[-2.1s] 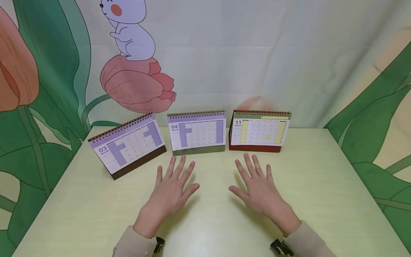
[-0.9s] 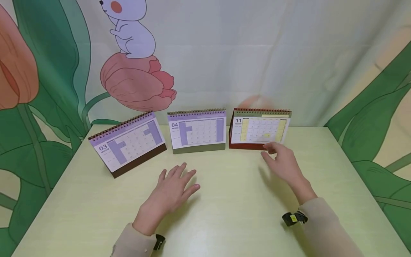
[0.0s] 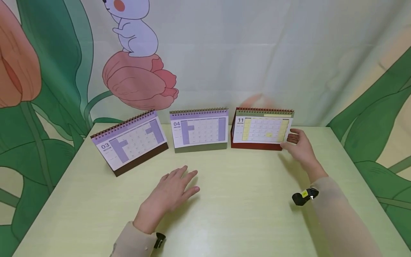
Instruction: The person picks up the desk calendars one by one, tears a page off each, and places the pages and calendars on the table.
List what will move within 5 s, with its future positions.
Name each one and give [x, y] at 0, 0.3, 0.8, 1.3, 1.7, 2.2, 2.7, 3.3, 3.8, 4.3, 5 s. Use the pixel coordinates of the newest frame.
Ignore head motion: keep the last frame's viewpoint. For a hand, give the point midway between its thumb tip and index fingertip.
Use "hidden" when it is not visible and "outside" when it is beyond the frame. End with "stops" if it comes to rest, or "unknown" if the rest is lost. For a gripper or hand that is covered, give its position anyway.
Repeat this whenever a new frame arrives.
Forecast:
desk calendar with red base: [262, 129] [262, 129] [262, 129] [262, 129] [262, 127] [265, 128] [267, 132] [247, 140] [235, 148] [231, 148] [228, 150]
yellow and white calendar pages: [263, 128] [263, 128] [263, 128] [263, 128] [263, 125] [266, 125] [268, 130] [248, 138] [235, 145] [232, 146] [229, 146]
left hand: [194, 174] [193, 175] [193, 176] [193, 176] [193, 177] [195, 178] [203, 169] [197, 162] [195, 162] stops
right hand: [273, 135] [270, 137] [269, 140] [269, 141] [270, 139] [274, 140] [277, 145] [262, 152] [253, 156] [250, 157] [248, 158]

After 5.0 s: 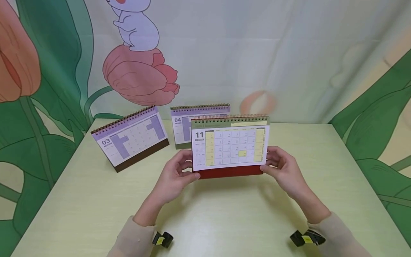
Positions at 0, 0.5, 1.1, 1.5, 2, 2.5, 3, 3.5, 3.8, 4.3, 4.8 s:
right hand: [250, 155] [248, 154] [247, 151] [249, 146] [221, 156] [219, 156] [221, 156] [226, 155] [227, 156] [231, 154] [232, 154]

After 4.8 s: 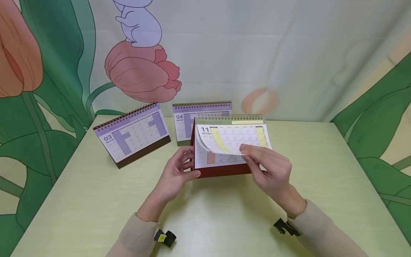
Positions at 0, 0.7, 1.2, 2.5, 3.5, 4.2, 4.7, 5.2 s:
desk calendar with red base: [229, 148] [229, 146] [230, 147] [229, 150] [229, 150] [227, 150] [232, 151] [212, 151]
yellow and white calendar pages: [234, 138] [233, 138] [232, 138] [234, 127] hidden [295, 99] [307, 103] [318, 107]
left hand: [196, 158] [196, 157] [196, 157] [196, 158] [194, 158] [192, 161] [194, 162] [181, 162]
right hand: [234, 151] [231, 155] [235, 153] [244, 134] unknown

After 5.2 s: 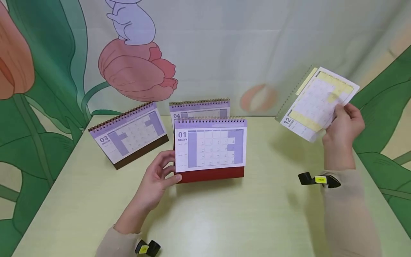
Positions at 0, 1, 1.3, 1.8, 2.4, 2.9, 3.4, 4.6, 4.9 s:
yellow and white calendar pages: [317, 103] [309, 118] [310, 118] [309, 131] [310, 144] [314, 150] [315, 152] [319, 158] [319, 158]
right hand: [318, 104] [307, 112] [304, 118] [297, 131] [288, 146] [286, 153] [280, 152] [243, 152] [239, 152]

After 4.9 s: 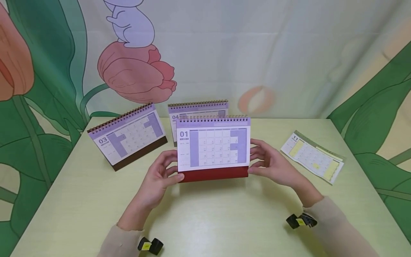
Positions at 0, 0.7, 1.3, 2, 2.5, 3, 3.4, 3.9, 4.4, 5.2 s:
desk calendar with red base: [213, 148] [215, 149] [231, 142] [269, 122] [267, 119] [266, 117] [263, 122] stops
right hand: [238, 153] [237, 151] [250, 150] [277, 134] [277, 130] [273, 131] [272, 130] [271, 132] [271, 132] [279, 132]

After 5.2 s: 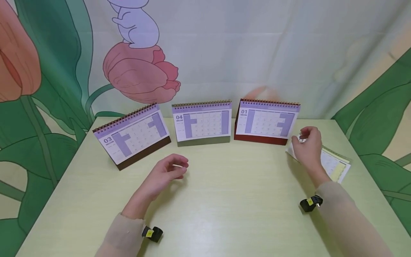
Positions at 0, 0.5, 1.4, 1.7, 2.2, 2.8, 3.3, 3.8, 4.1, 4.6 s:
left hand: [184, 161] [181, 153] [178, 143] [177, 140] [179, 138] [180, 138] [182, 138] [183, 137] [184, 135] [184, 134]
right hand: [283, 133] [269, 141] [251, 158] [249, 160] [248, 163] [247, 165] [246, 166] stops

